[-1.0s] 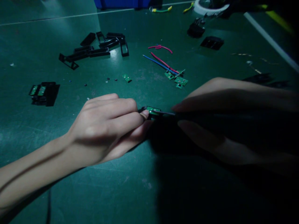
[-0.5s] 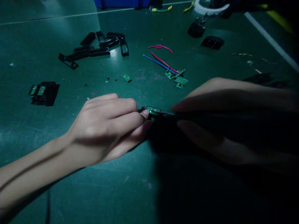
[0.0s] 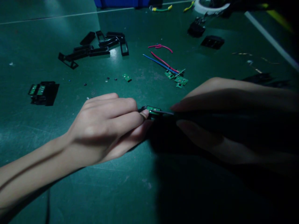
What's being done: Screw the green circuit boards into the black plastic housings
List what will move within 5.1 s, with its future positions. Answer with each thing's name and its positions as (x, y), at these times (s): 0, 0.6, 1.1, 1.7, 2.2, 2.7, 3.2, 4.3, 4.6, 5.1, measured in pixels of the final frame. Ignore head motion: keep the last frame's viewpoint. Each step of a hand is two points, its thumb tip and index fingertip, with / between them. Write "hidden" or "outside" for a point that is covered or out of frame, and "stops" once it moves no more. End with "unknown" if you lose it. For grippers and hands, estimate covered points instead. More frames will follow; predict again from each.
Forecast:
dark green screwdriver: (224, 123) (224, 123) (223, 123) (223, 120) (233, 117) (237, 106) (240, 91) (238, 90) stops
left hand: (146, 122)/(132, 130) (146, 122)/(131, 132) (145, 122)/(132, 132) (146, 123)/(132, 132) (147, 121)/(134, 131) (146, 119)/(147, 112) (145, 122)/(142, 114) (144, 122)/(148, 115) (144, 122)/(149, 118) (143, 120)/(148, 121)
right hand: (181, 123)/(175, 118) (180, 120)/(176, 117) (181, 120)/(180, 117) (181, 121)/(177, 115) (183, 119)/(175, 114) (186, 111)/(183, 105) (186, 102)/(179, 98) (185, 102)/(180, 98) (183, 103)/(179, 100) (183, 103)/(180, 101)

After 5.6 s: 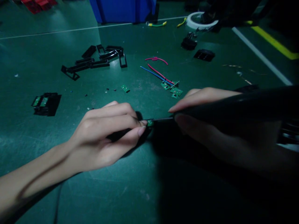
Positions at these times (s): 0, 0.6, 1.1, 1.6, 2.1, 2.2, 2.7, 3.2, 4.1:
dark green screwdriver: (217, 110) (218, 112) (216, 112) (211, 111) (212, 114) (212, 114) (212, 118) (211, 116) (211, 116)
left hand: (144, 131)/(140, 138) (144, 131)/(145, 120) (143, 133)/(141, 127) (144, 135)/(139, 131) (146, 135)/(147, 114) (145, 135)/(147, 114) (146, 135)/(148, 116) stops
right hand: (176, 118)/(173, 115) (175, 119)/(174, 117) (174, 120)/(172, 116) (171, 121)/(168, 115) (170, 123)/(167, 116) (171, 122)/(168, 117) (170, 127)/(167, 118) stops

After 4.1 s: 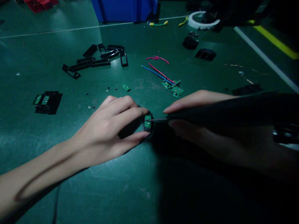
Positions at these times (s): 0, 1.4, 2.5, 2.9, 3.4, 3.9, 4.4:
left hand: (146, 134)/(150, 114) (147, 136)/(148, 115) (147, 136)/(149, 115) (142, 134)/(149, 115) (139, 135)/(151, 115) (139, 133)/(150, 119) (142, 133)/(147, 119)

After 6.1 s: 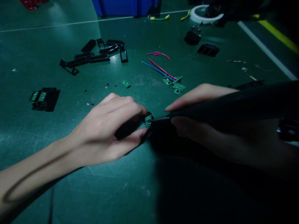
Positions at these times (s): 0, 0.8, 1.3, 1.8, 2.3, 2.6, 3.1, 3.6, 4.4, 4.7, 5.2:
dark green screwdriver: (213, 108) (212, 107) (212, 107) (212, 108) (213, 107) (207, 107) (185, 101) (163, 74) hidden hidden hidden
black housing with green circuit board: (149, 121) (149, 122) (149, 122) (148, 122) (149, 121) (146, 120) (140, 124) (140, 120) (138, 122) (139, 123) (137, 125)
left hand: (146, 131)/(145, 121) (147, 132)/(148, 118) (145, 132)/(146, 121) (144, 130)/(147, 120) (146, 130)/(148, 117) (146, 131)/(148, 117) (147, 136)/(139, 124) (146, 132)/(148, 112) (145, 138)/(142, 119) (144, 137)/(143, 120) (133, 140)/(147, 123)
right hand: (170, 118)/(168, 115) (170, 120)/(170, 116) (170, 119)/(171, 116) (168, 120)/(170, 117) (170, 119)/(170, 114) (166, 116)/(163, 111) (150, 114)/(157, 114) (117, 60)/(125, 64) unknown

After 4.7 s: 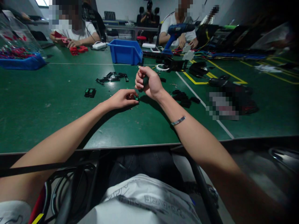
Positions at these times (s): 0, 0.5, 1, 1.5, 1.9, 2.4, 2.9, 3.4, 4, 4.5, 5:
dark green screwdriver: (145, 82) (149, 79) (147, 80) (147, 80) (145, 81) (142, 80) (133, 84) (142, 80) stops
right hand: (142, 55)/(143, 77) (158, 48)/(148, 76) (155, 51)/(147, 77) (158, 50)/(146, 78) (157, 53)/(144, 80) (148, 56)/(139, 80) (127, 70)/(131, 88) (146, 56)/(143, 79) (143, 55)/(142, 80) (136, 57)/(137, 79) (138, 56)/(139, 76)

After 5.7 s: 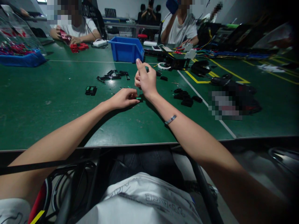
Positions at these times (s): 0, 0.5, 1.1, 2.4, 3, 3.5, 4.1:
right hand: (139, 54)/(141, 73) (141, 54)/(143, 71) (132, 59)/(136, 73) (139, 57)/(140, 75) (136, 54)/(140, 73) (135, 60)/(139, 76) (137, 59)/(140, 76)

